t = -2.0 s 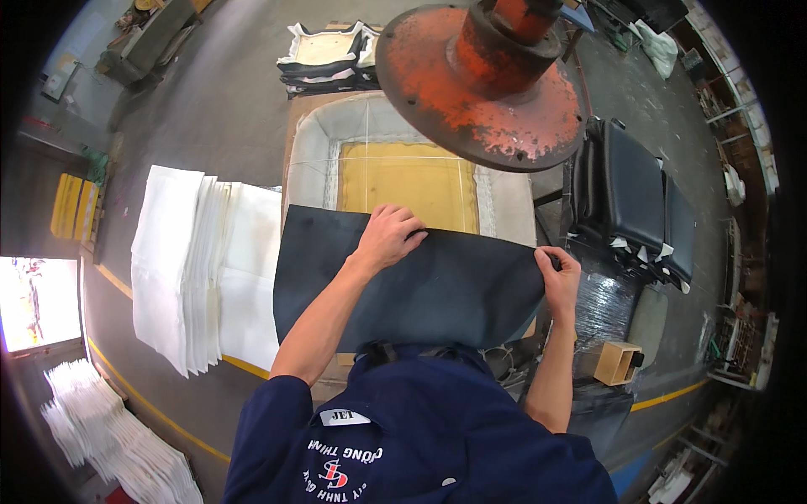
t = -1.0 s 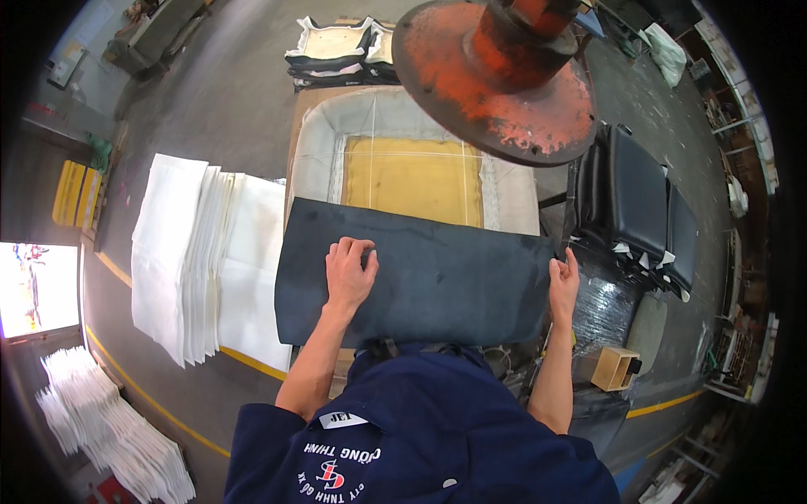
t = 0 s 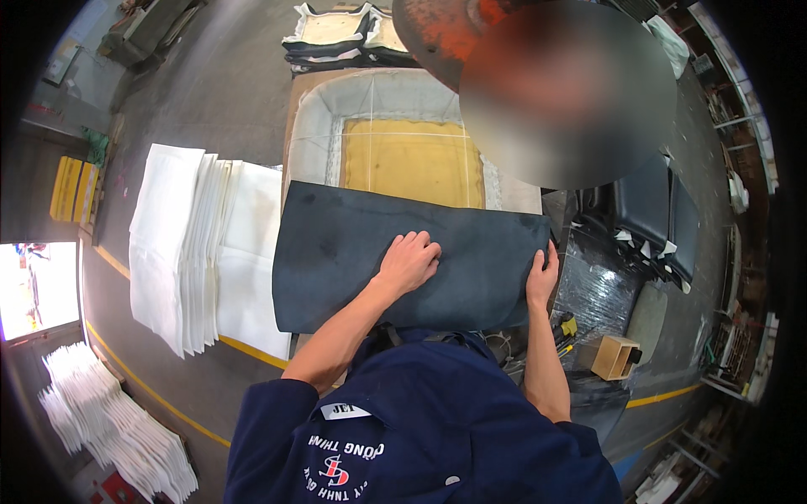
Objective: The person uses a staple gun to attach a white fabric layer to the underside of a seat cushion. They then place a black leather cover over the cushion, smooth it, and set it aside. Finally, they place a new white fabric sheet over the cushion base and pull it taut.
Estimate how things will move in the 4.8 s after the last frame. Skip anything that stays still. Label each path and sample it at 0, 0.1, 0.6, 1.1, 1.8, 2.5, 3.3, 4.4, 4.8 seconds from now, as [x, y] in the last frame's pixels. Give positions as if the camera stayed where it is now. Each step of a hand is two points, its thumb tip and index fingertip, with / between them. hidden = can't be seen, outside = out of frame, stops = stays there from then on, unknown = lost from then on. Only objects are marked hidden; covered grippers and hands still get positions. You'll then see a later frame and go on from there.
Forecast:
dark leather seat cover: [411, 262] [411, 262] [409, 261] [411, 264] [412, 289] [411, 328] [405, 174] [408, 194] [410, 192]
left hand: [433, 262]/[434, 257] [434, 265]/[433, 260] [436, 265]/[432, 261] [251, 268]/[243, 262] [276, 262]/[273, 256] [221, 289]/[230, 302] [289, 219]/[266, 211] [271, 243]/[270, 249] [279, 224]/[279, 233]
right hand: [540, 251]/[550, 241] [540, 251]/[549, 241] [540, 250]/[548, 240] [541, 250]/[546, 241] [553, 255]/[553, 250] [594, 279]/[588, 272] [525, 239]/[545, 218] [554, 267]/[551, 266] [543, 227]/[542, 229]

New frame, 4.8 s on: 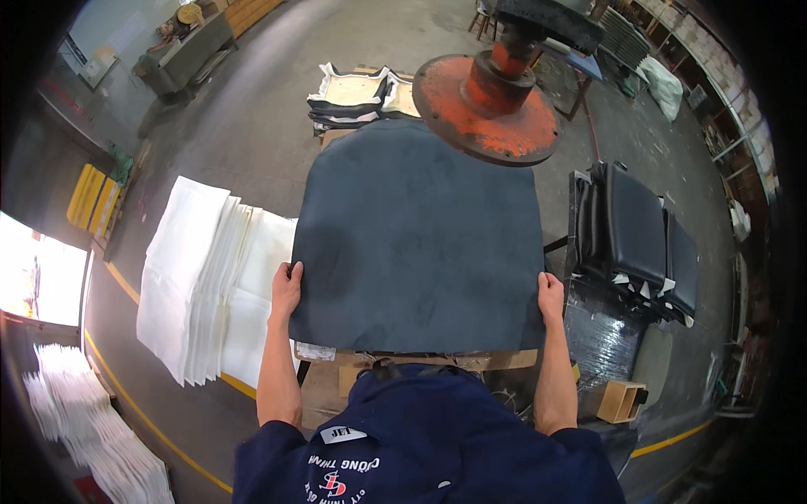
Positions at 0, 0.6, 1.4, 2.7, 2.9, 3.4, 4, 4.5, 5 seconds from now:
left hand: [300, 262]/[297, 272] [297, 269]/[299, 276] [291, 267]/[294, 277] [290, 275]/[296, 279] [289, 277]/[287, 272] [389, 352]/[386, 311] [363, 304]/[344, 266] [329, 272]/[300, 248] [326, 271]/[299, 248]
right hand: [540, 274]/[539, 277] [542, 286]/[539, 284] [542, 291]/[536, 287] [544, 285]/[539, 285] [546, 287]/[546, 284] [460, 347]/[466, 312] [482, 315]/[493, 285] [515, 284]/[535, 263] [526, 280]/[541, 267]

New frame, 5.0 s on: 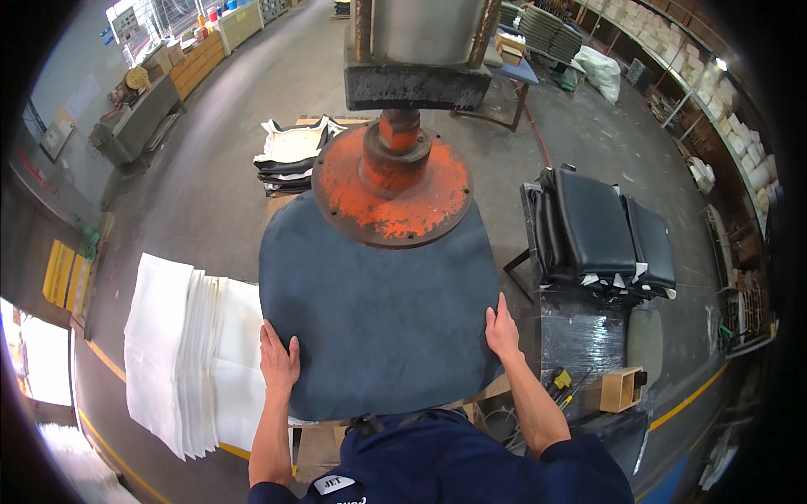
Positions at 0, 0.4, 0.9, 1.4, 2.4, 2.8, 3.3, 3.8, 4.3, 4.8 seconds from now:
left hand: [293, 340]/[263, 321] [293, 340]/[264, 320] [295, 339]/[266, 320] [345, 367]/[323, 336] [375, 382]/[365, 352] [374, 383]/[365, 353] [372, 385]/[365, 354] [315, 360]/[295, 335] [318, 360]/[298, 336] [309, 366]/[284, 342]
right hand: [490, 310]/[503, 293] [491, 311]/[502, 293] [492, 313]/[502, 293] [462, 349]/[470, 318] [449, 368]/[454, 341] [450, 368]/[454, 340] unknown

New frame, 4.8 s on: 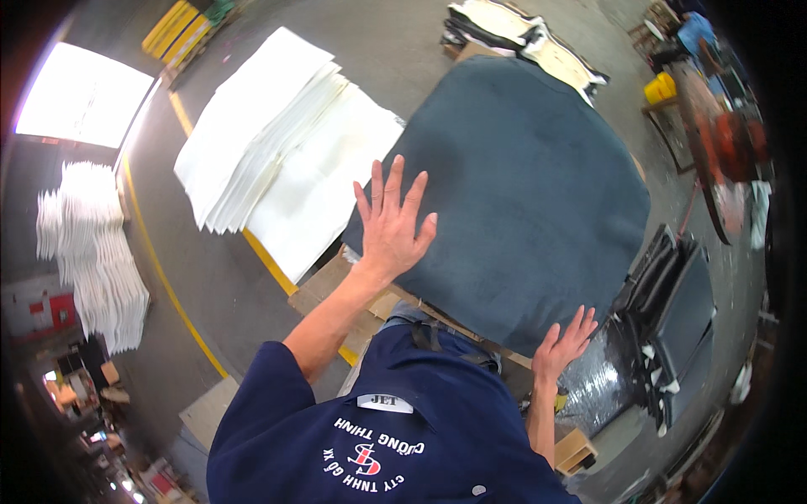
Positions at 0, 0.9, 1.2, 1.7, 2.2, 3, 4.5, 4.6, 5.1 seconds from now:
plywood seat base with white padding: [300, 217] [300, 217] [300, 217] [300, 217] [300, 217] [298, 233] [214, 270] [204, 260] [268, 186]
left hand: [427, 219]/[422, 177] [341, 354]/[337, 346] [324, 355]/[324, 351] [284, 333]/[287, 330] [299, 314]/[296, 311] [296, 315]/[293, 312] [223, 336]/[231, 314] [226, 340]/[235, 317] [212, 233]/[242, 208]
right hand: [554, 324]/[580, 307] [374, 354]/[366, 347] [349, 308]/[350, 306] [327, 281]/[332, 281] [346, 242]/[350, 243] [326, 228]/[325, 232] [271, 173]/[276, 146] [317, 167]/[307, 164] [522, 134]/[459, 104]

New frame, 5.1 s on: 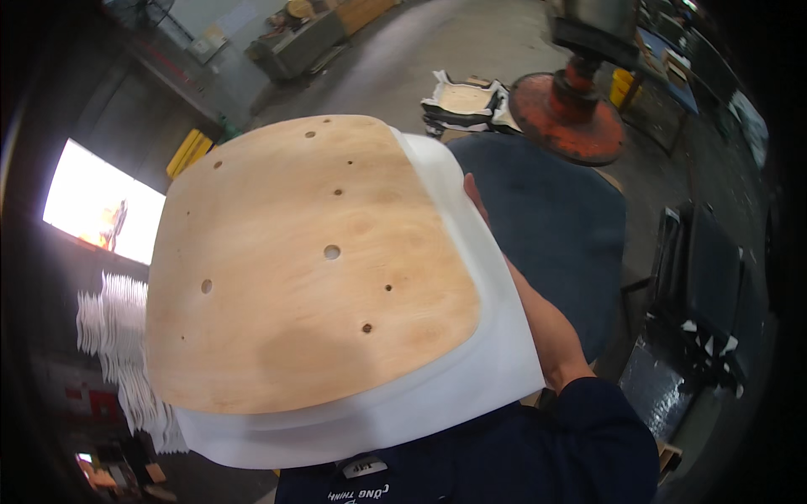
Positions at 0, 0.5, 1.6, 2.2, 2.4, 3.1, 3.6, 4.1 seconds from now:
plywood seat base with white padding: [315, 267] [486, 193] [510, 228] stops
left hand: [273, 310]/[296, 292] [358, 156]/[389, 151] [435, 202]/[427, 197] [448, 142]/[437, 142] [454, 142]/[443, 143] [386, 230]/[390, 231] [390, 265]/[394, 269] [393, 263]/[393, 274]
right hand: [464, 188]/[422, 184] [618, 218]/[596, 210] [624, 258]/[630, 261] [648, 239]/[645, 241] [635, 206]/[634, 208] [647, 319]/[648, 315] [615, 346]/[610, 342] [614, 342]/[610, 338]

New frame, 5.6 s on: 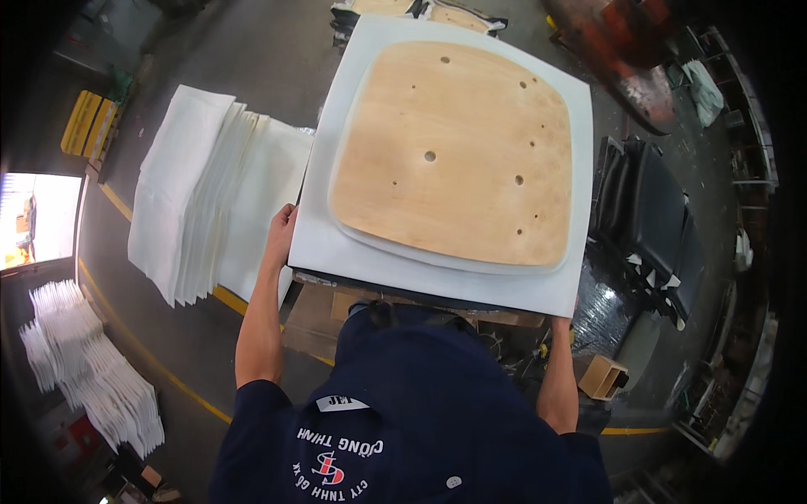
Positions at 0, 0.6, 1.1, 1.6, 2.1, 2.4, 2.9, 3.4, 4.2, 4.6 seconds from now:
left hand: [301, 207]/[306, 216] [286, 215]/[284, 208] [318, 223]/[317, 225] [311, 224]/[295, 198] [297, 240]/[276, 206] [304, 111]/[299, 107] [364, 55]/[344, 56] [374, 24]/[367, 15] [309, 221]/[303, 224] [312, 220]/[314, 217]
right hand: [559, 286]/[559, 282] [586, 288]/[575, 283] [570, 277]/[564, 280] [580, 282]/[573, 274] [588, 297]/[589, 281] [609, 200]/[610, 195] [592, 143]/[594, 139] [595, 127]/[594, 122] [574, 287]/[574, 282] [574, 276]/[568, 271]

